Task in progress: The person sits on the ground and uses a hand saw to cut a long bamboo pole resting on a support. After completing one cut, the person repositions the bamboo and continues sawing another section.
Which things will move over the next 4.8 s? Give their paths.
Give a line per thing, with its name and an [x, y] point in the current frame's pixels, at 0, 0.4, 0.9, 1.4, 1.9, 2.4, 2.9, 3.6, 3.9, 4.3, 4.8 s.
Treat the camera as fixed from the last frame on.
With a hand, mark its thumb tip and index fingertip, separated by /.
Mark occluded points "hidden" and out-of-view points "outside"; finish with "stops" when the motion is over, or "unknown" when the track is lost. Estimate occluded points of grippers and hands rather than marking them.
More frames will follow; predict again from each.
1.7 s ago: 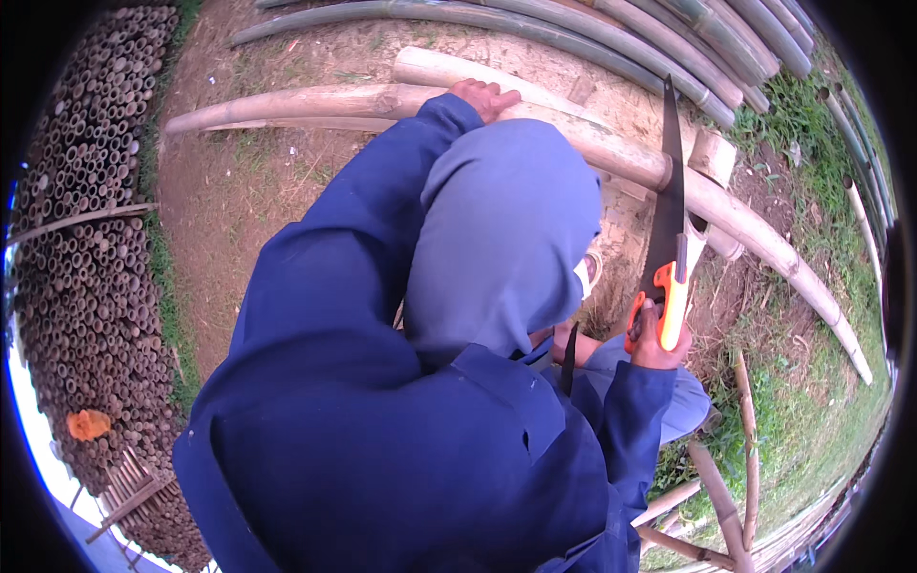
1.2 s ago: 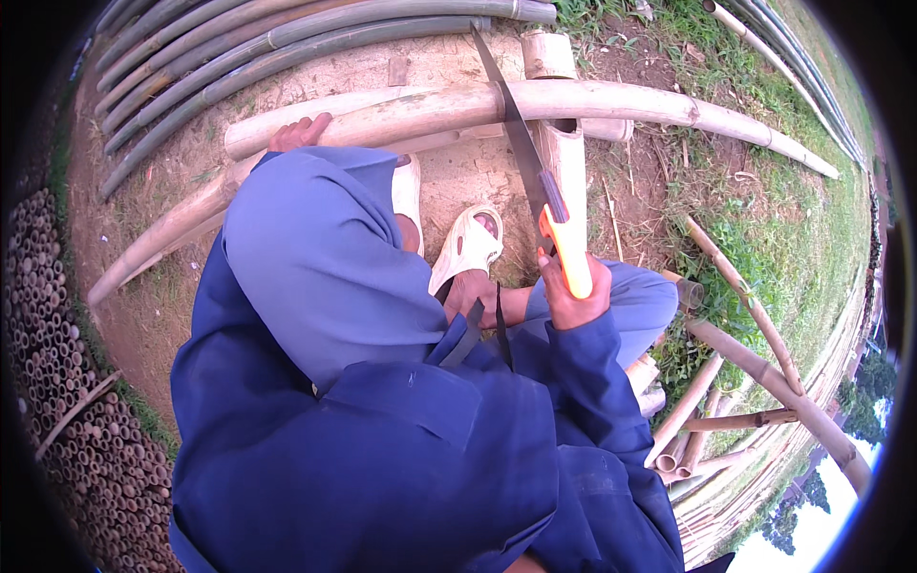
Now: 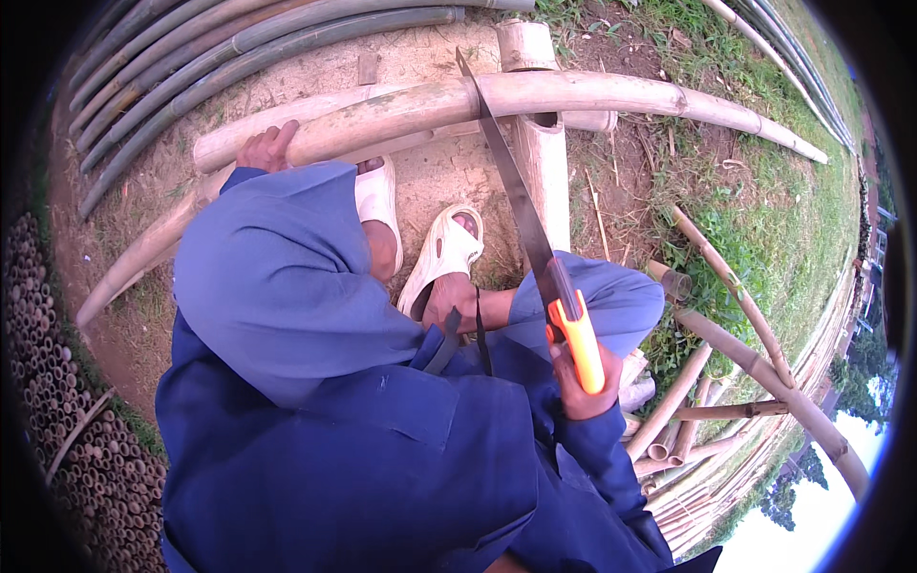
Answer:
hand saw with orange-yellow handle: [537, 246] [547, 276] [546, 277] [540, 266] [540, 261] [533, 249] [533, 250] [518, 184] [515, 194] [531, 242] [526, 219]
right hand: [550, 331]/[552, 311] [559, 364]/[561, 342] [558, 368]/[562, 341] [549, 356]/[554, 327] [550, 344]/[552, 321] [545, 343]/[546, 326] [545, 338]/[552, 315] [531, 288]/[534, 276] [529, 304]/[534, 290] [544, 327]/[545, 305] [537, 314]/[542, 296]

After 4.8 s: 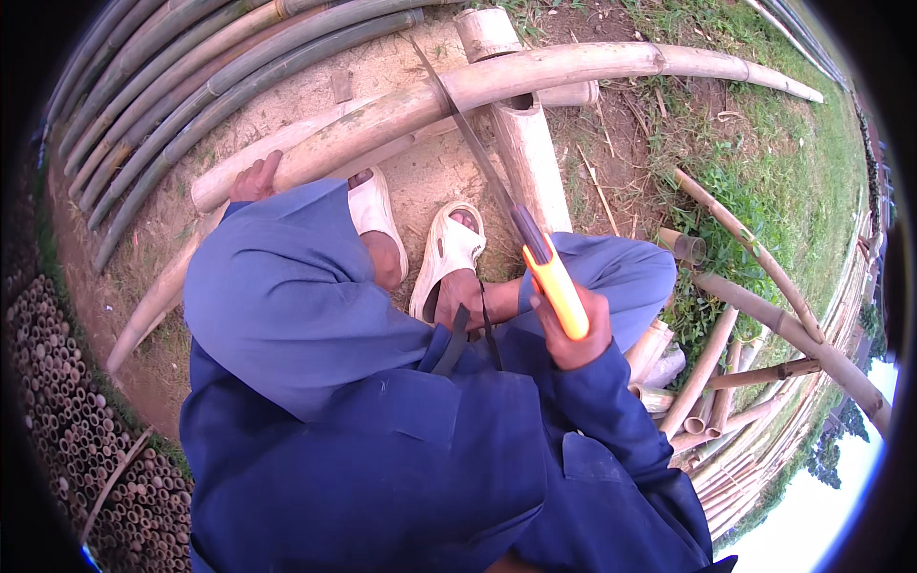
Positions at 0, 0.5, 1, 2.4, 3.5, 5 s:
hand saw with orange-yellow handle: [510, 206] [500, 171] [492, 165] [543, 244] [503, 183] [494, 169]
right hand: [536, 301]/[540, 282] [539, 276]/[543, 272] [516, 260]/[523, 248] [560, 341]/[557, 318] [530, 293]/[533, 285] [520, 284]/[529, 288]

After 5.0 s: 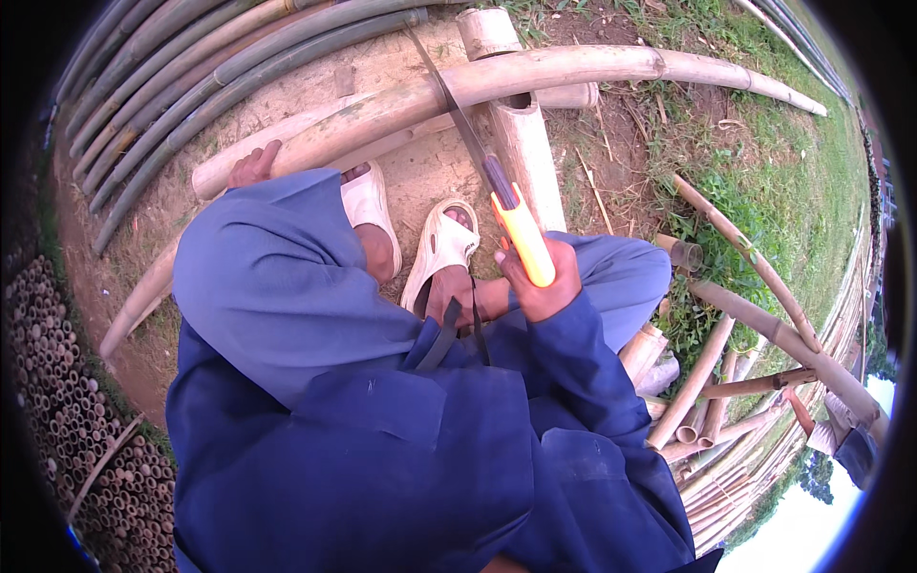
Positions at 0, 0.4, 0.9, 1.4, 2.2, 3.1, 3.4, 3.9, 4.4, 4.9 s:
hand saw with orange-yellow handle: [487, 163] [480, 152] [483, 159] [487, 166] [471, 145] [465, 130] [467, 122] [468, 132] [494, 182] [487, 170]
left hand: [291, 173]/[276, 144] [290, 172]/[276, 140] [288, 172]/[276, 142] [290, 168]/[278, 141] [242, 158]/[265, 136] [234, 167]/[242, 163] [296, 143]/[274, 122] [311, 164]/[295, 136] stops
right hand: [510, 279]/[519, 284] [502, 262]/[509, 262] [510, 269]/[518, 274] [501, 261]/[511, 265] [473, 221]/[487, 208] [475, 207]/[488, 188] [478, 204]/[492, 188] [480, 219]/[487, 201] [510, 270]/[515, 267] [506, 268]/[515, 268]

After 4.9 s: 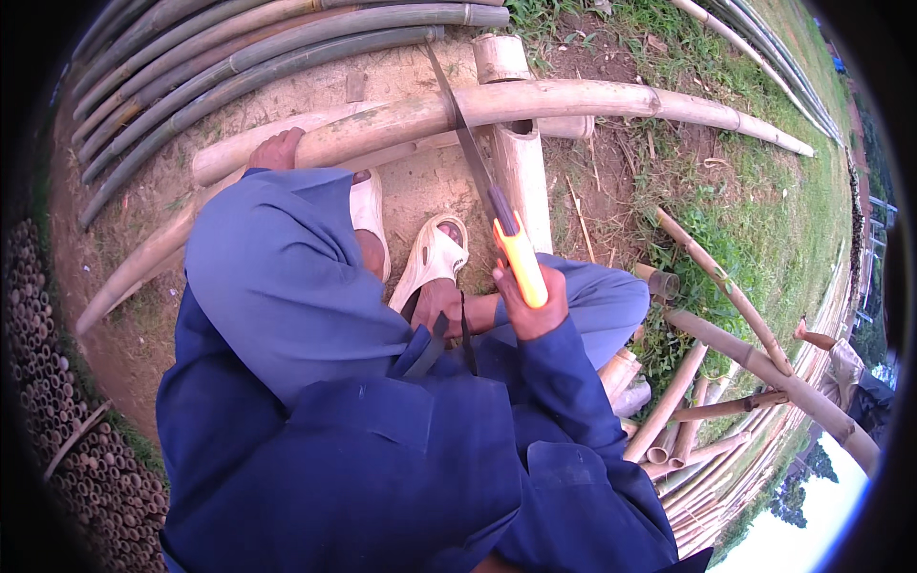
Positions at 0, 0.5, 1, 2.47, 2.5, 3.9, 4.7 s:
hand saw with orange-yellow handle: [489, 189] [488, 183] [495, 189] [483, 168] [484, 171] [483, 169] [513, 259]
right hand: [498, 282]/[506, 284] [496, 276]/[503, 272] [506, 288]/[510, 284] [508, 266]/[512, 266] [506, 271]/[512, 271] [495, 267]/[501, 272] [525, 340]/[528, 320]

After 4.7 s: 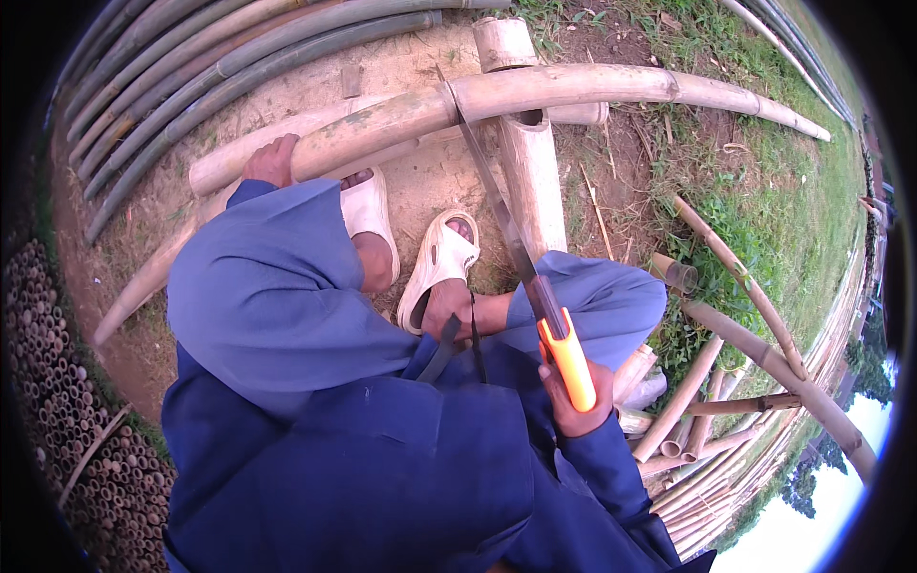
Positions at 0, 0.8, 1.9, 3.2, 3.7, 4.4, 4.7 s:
hand saw with orange-yellow handle: [524, 264] [519, 229] [533, 270] [504, 208] [507, 213] [526, 253] [516, 231]
right hand: [537, 349]/[540, 328] [534, 326]/[537, 321] [549, 352]/[550, 333] [520, 304]/[523, 300] [522, 309]/[526, 299] [534, 335]/[538, 321] [527, 323]/[528, 313]

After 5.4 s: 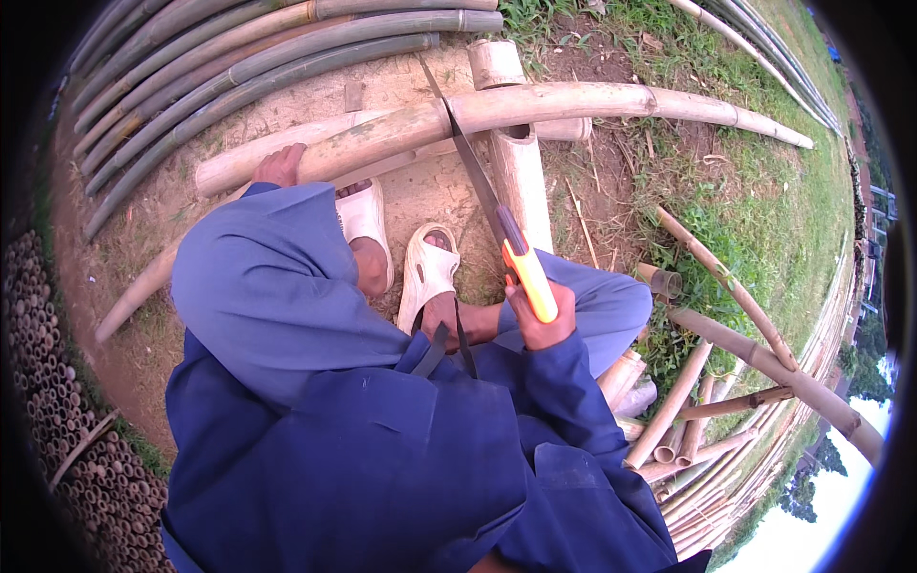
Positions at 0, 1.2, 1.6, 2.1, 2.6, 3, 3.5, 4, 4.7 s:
hand saw with orange-yellow handle: [496, 209] [474, 164] [504, 241] [501, 234] [482, 191] [484, 193] [494, 219] [513, 258] [502, 230]
right hand: [509, 296]/[511, 291] [484, 250]/[494, 251] [511, 307]/[512, 301] [517, 325]/[518, 313] [499, 292]/[503, 287] [503, 293]/[507, 295] [508, 309]/[510, 297] [513, 319]/[515, 306] [517, 313]/[521, 301]

